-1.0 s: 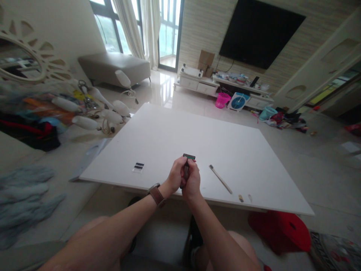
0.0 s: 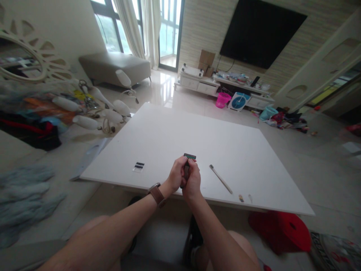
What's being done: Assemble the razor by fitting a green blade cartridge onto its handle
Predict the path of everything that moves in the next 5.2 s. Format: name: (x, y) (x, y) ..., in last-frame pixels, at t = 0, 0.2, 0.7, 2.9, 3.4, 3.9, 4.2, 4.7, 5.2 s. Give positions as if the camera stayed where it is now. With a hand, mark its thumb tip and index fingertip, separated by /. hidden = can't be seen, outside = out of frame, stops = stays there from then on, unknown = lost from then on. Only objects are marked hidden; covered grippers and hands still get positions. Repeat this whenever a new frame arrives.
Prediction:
black and grey razor handle: (187, 172) (187, 172) (187, 171) (187, 172) (186, 171) (185, 170) (184, 170) (178, 172) (178, 173)
green blade cartridge: (190, 157) (190, 157) (191, 156) (191, 157) (189, 155) (187, 152) (186, 152) (175, 155) (174, 157)
left hand: (187, 156)/(194, 160) (187, 156)/(194, 161) (187, 156)/(194, 161) (187, 156)/(195, 160) (186, 155)/(193, 164) (182, 149)/(191, 156) (175, 147)/(185, 149) (160, 136)/(185, 136) (161, 138)/(187, 139)
right hand: (188, 159)/(186, 166) (189, 159)/(186, 166) (188, 159)/(186, 167) (189, 158)/(187, 166) (191, 157)/(186, 170) (189, 156)/(185, 161) (186, 157)/(183, 162) (179, 160)/(171, 167) (177, 161)/(170, 167)

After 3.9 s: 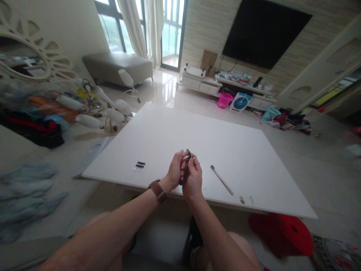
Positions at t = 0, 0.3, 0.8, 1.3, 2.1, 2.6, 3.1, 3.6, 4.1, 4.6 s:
black and grey razor handle: (186, 170) (184, 170) (179, 172) (178, 173) (179, 174) (178, 174) (176, 172) (179, 174) (181, 172) (185, 170)
green blade cartridge: (188, 152) (187, 152) (174, 155) (172, 157) (172, 157) (169, 157) (170, 158) (169, 156) (170, 159) (172, 159)
left hand: (184, 149)/(192, 156) (176, 147)/(186, 149) (161, 135)/(186, 136) (163, 137)/(188, 139) (167, 139)/(190, 142) (168, 139)/(188, 143) (167, 140)/(186, 143) (165, 140)/(184, 138) (172, 148)/(176, 148) (175, 151)/(175, 148)
right hand: (190, 156)/(186, 161) (187, 157)/(184, 162) (180, 160)/(172, 166) (178, 161)/(171, 167) (179, 160)/(173, 168) (177, 161)/(172, 168) (176, 161)/(172, 169) (179, 161)/(173, 170) (183, 160)/(177, 167) (188, 158)/(180, 164)

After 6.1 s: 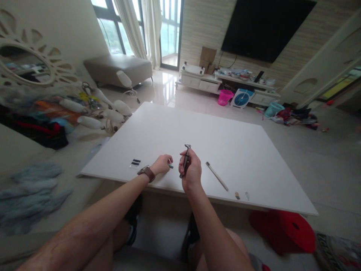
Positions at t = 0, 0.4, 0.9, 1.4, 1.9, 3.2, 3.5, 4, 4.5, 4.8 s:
black and grey razor handle: (186, 161) (185, 161) (185, 161) (185, 161) (182, 161) (176, 162) (176, 162) (176, 161) (186, 162) (185, 158)
green blade cartridge: (135, 163) (135, 163) (135, 163) (135, 163) (135, 163) (137, 164) (137, 163) (160, 140) (173, 145) (175, 144)
right hand: (190, 149)/(183, 154) (189, 149)/(182, 155) (189, 149)/(182, 155) (188, 149)/(181, 155) (185, 149)/(179, 155) (178, 150)/(172, 157) (178, 150)/(172, 157) (179, 150)/(173, 156) (189, 150)/(183, 156) (189, 147)/(182, 152)

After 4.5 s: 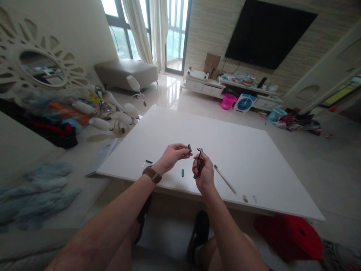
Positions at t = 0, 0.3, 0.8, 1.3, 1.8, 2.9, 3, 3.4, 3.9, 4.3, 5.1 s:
black and grey razor handle: (199, 164) (198, 160) (201, 159) (201, 159) (201, 158) (191, 156) (191, 156) (191, 156) (195, 164) (197, 162) (195, 159)
left hand: (191, 150)/(188, 150) (192, 151)/(189, 149) (192, 157)/(192, 155) (190, 156)/(193, 154) (191, 156)/(191, 152) (184, 148)/(185, 146) (185, 150)/(186, 147) (185, 150)/(186, 149) (189, 153)/(189, 155) (188, 156)/(191, 150) (183, 161)/(184, 147)
right hand: (202, 152)/(196, 158) (202, 150)/(195, 155) (195, 152)/(197, 153) (192, 153)/(197, 151) (192, 152)/(197, 153) (191, 153)/(186, 154) (190, 153)/(185, 155) (192, 152)/(187, 154) (192, 150)/(191, 154) (190, 154)/(194, 153) (197, 152)/(192, 155)

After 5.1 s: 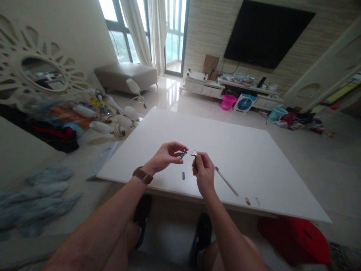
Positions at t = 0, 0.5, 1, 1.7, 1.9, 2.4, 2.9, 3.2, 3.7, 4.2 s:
black and grey razor handle: (196, 162) (192, 164) (193, 164) (191, 165) (192, 166) (190, 166) (190, 166) (190, 166) (195, 169) (190, 172)
green blade cartridge: (183, 154) (182, 156) (182, 156) (181, 158) (181, 158) (180, 161) (181, 160) (181, 161) (194, 152) (192, 154)
left hand: (183, 164)/(184, 149) (183, 165)/(185, 150) (182, 166)/(185, 152) (180, 170)/(182, 155) (180, 171)/(182, 156) (180, 172)/(184, 158) (182, 171)/(184, 157) (181, 170)/(184, 157) (182, 158)/(185, 148) (195, 159)/(203, 161)
right hand: (197, 155)/(192, 158) (188, 161)/(186, 161) (188, 161)/(185, 162) (186, 163)/(183, 165) (186, 164)/(183, 165) (184, 165)/(182, 167) (185, 164)/(183, 166) (184, 164)/(183, 168) (195, 156)/(191, 159) (191, 157)/(187, 163)

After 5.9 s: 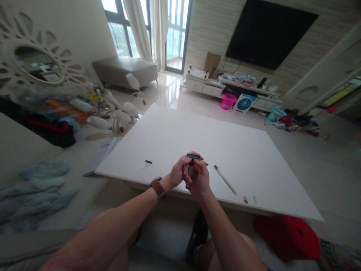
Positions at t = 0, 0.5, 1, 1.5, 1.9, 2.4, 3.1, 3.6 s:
black and grey razor handle: (191, 171) (190, 171) (191, 171) (191, 168) (194, 167) stops
green blade cartridge: (193, 157) (193, 156) (195, 155) (197, 153) (196, 150) (196, 146) (195, 147) (194, 148)
right hand: (194, 158)/(188, 171) (195, 158)/(189, 170) (196, 158)/(190, 171) (194, 162)/(190, 166) (197, 158)/(190, 158) (197, 153)/(193, 151) (195, 154)/(193, 154) (194, 154)/(193, 155)

